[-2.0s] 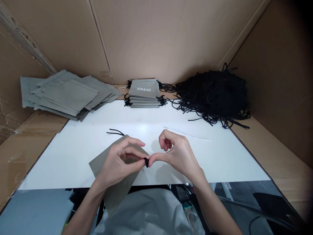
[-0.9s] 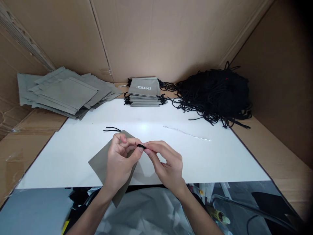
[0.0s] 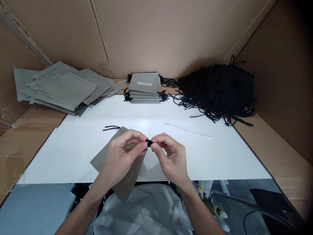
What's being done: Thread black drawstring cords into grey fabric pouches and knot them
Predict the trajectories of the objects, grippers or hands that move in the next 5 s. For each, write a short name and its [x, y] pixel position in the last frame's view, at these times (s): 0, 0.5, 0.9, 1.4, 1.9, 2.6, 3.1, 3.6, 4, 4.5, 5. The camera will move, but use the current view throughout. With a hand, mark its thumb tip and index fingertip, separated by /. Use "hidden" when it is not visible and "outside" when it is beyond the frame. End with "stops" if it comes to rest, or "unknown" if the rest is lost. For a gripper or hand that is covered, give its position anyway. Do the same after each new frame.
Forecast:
grey INTEX fabric pouch: [120, 164] [121, 165] [118, 167] [116, 168] [120, 180] [120, 179] [119, 178] [127, 183] [126, 188] [133, 188] [139, 198]
black drawstring cord: [149, 142] [151, 141] [150, 141] [148, 145] [146, 147] [148, 143] [141, 147] [144, 140] [140, 154] [152, 149] [152, 165]
left hand: [148, 142]/[146, 141] [150, 146]/[154, 141] [147, 143]/[149, 143] [144, 142]/[146, 146] [140, 138]/[143, 145] [143, 144]/[147, 142] [132, 144]/[135, 146] [141, 151]/[144, 129] [144, 154]/[146, 156] [146, 162]/[151, 149] [144, 169]/[134, 177]
right hand: [152, 143]/[150, 145] [154, 142]/[152, 145] [151, 143]/[150, 145] [142, 149]/[140, 146] [146, 151]/[146, 153] [147, 147]/[148, 147] [147, 153]/[149, 157] [150, 146]/[153, 153] [148, 157]/[150, 163] [159, 152]/[165, 160] [154, 170]/[165, 179]

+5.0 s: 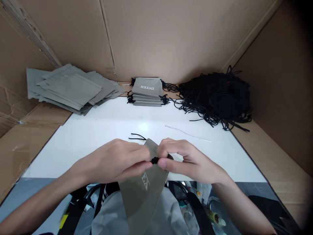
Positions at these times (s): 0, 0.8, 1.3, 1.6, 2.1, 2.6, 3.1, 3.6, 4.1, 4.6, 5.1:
grey INTEX fabric pouch: [143, 188] [146, 195] [151, 193] [152, 191] [157, 191] [155, 187] [152, 196] [141, 189] [143, 188] [144, 184] [143, 187]
black drawstring cord: [155, 160] [154, 156] [152, 159] [160, 153] [161, 152] [161, 154] [158, 159] [153, 155] [149, 156] [152, 155] [156, 152]
left hand: [148, 163]/[138, 170] [153, 176]/[159, 152] [157, 163]/[158, 164] [160, 167]/[161, 147] [154, 152]/[156, 156] [149, 152]/[153, 156] [152, 161]/[151, 165] [151, 163]/[156, 146] [152, 160]/[156, 160] [151, 166]/[154, 151] [151, 161]/[149, 158]
right hand: [156, 164]/[166, 173] [158, 158]/[168, 170] [160, 160]/[168, 172] [165, 153]/[174, 166] [158, 160]/[164, 157] [156, 159]/[158, 162] [154, 163]/[156, 173] [155, 155]/[156, 170] [154, 156]/[159, 175] [156, 159]/[160, 170] [159, 157]/[160, 161]

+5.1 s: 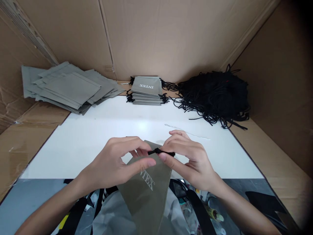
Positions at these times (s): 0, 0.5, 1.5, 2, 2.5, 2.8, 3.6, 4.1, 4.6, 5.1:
grey INTEX fabric pouch: [146, 186] [148, 191] [148, 186] [145, 184] [147, 181] [149, 183] [171, 193] [166, 170] [167, 173] [179, 172]
black drawstring cord: [157, 151] [157, 162] [158, 155] [157, 160] [159, 149] [159, 153] [221, 156] [156, 148] [151, 151] [148, 147]
left hand: [153, 159]/[151, 157] [152, 162]/[144, 172] [164, 161]/[159, 165] [158, 158]/[152, 170] [154, 146]/[151, 159] [158, 156]/[150, 168] [159, 156]/[162, 147] [162, 154]/[164, 155] [153, 150]/[150, 162] [136, 148]/[133, 158]
right hand: [161, 156]/[162, 160] [160, 165]/[171, 177] [160, 159]/[169, 172] [158, 160]/[160, 173] [165, 147]/[167, 160] [164, 151]/[167, 164] [215, 160]/[207, 165] [157, 157]/[162, 148] [153, 152]/[158, 158] [160, 149]/[164, 156]

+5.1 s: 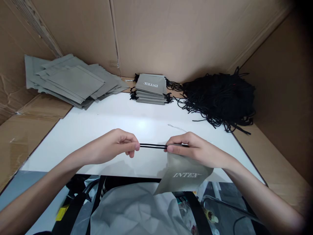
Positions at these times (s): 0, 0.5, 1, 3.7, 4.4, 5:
grey INTEX fabric pouch: [185, 173] [180, 174] [184, 173] [172, 154] [176, 144] [170, 143]
black drawstring cord: [153, 146] [153, 144] [154, 147] [154, 122] [158, 122] [155, 122]
left hand: [141, 146]/[137, 156] [140, 142]/[131, 152] [153, 150]/[154, 146] [154, 122]/[156, 132] [162, 124]/[162, 132] [160, 122]/[159, 130]
right hand: [166, 149]/[169, 156] [164, 148]/[170, 157] [160, 148]/[169, 158] [188, 141]/[172, 149] [159, 127]/[150, 145] [154, 133]/[148, 143]

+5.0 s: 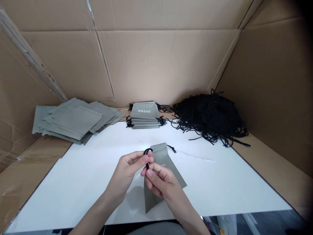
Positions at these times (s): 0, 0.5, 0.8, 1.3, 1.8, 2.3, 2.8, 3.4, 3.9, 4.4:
grey INTEX fabric pouch: [164, 175] [168, 184] [183, 205] [182, 191] [181, 190] [175, 187] [174, 190] [177, 189] [176, 186] [177, 183]
black drawstring cord: [147, 154] [150, 158] [146, 166] [142, 164] [144, 163] [152, 162] [148, 158] [145, 158] stops
left hand: [151, 154]/[152, 161] [150, 163]/[153, 171] [135, 167]/[135, 172] [130, 164]/[130, 171] [141, 159]/[144, 154] [154, 168]/[156, 159] [143, 160]/[142, 148] [133, 159]/[134, 158] [133, 157]/[132, 158] [132, 157]/[129, 158]
right hand: [146, 166]/[143, 177] [151, 160]/[148, 149] [153, 168]/[154, 171] [154, 164]/[152, 168] [152, 161]/[154, 167] [153, 170]/[152, 162] [156, 162]/[156, 154] [158, 163]/[159, 155] [157, 162]/[157, 155] [157, 160]/[157, 154]

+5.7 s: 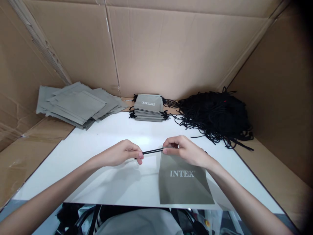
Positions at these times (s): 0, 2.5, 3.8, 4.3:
grey INTEX fabric pouch: [183, 176] [178, 136] [182, 109] [163, 122]
black drawstring cord: [153, 151] [147, 113] [152, 100] [145, 104]
right hand: [162, 150]/[165, 154] [167, 103]/[164, 110] [166, 98]/[160, 101] [150, 109]/[142, 110]

